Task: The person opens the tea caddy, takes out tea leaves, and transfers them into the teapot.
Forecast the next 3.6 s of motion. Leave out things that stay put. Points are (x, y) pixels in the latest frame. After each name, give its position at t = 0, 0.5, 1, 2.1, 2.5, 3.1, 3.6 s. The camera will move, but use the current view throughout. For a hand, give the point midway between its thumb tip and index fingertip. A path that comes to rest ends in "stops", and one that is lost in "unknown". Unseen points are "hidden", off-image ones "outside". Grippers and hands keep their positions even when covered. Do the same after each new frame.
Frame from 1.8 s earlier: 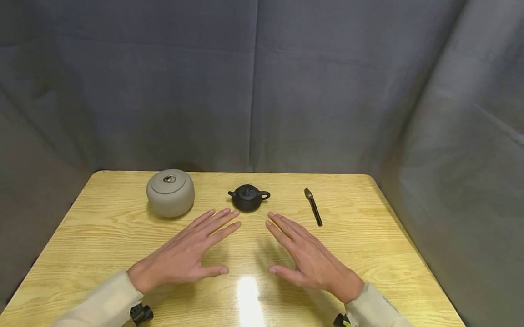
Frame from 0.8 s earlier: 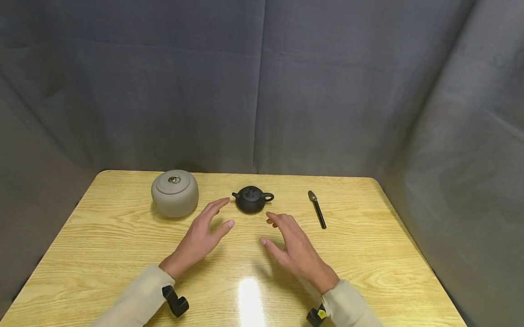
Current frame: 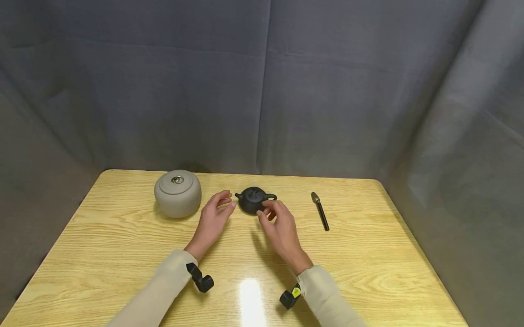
right hand: (261, 206) (259, 200) (256, 194) (254, 191) stops

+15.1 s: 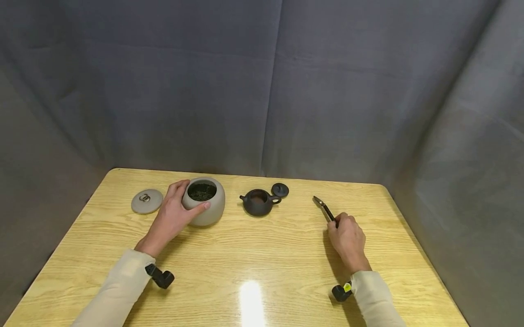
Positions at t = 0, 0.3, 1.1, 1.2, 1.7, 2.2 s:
dark tea scoop: (327, 212) (332, 212) (328, 201) (326, 198) (304, 184) (256, 178)
right hand: (331, 219) (335, 214) (332, 197) (330, 194) (310, 181) (264, 175)

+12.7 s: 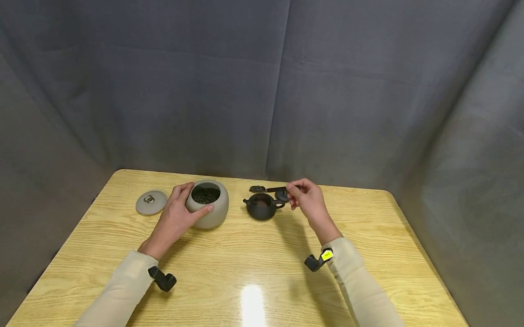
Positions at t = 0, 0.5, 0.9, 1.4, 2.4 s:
dark tea scoop: (275, 189) (281, 197) (279, 199) (277, 197) (286, 199)
right hand: (287, 186) (292, 192) (287, 194) (283, 190) (297, 195)

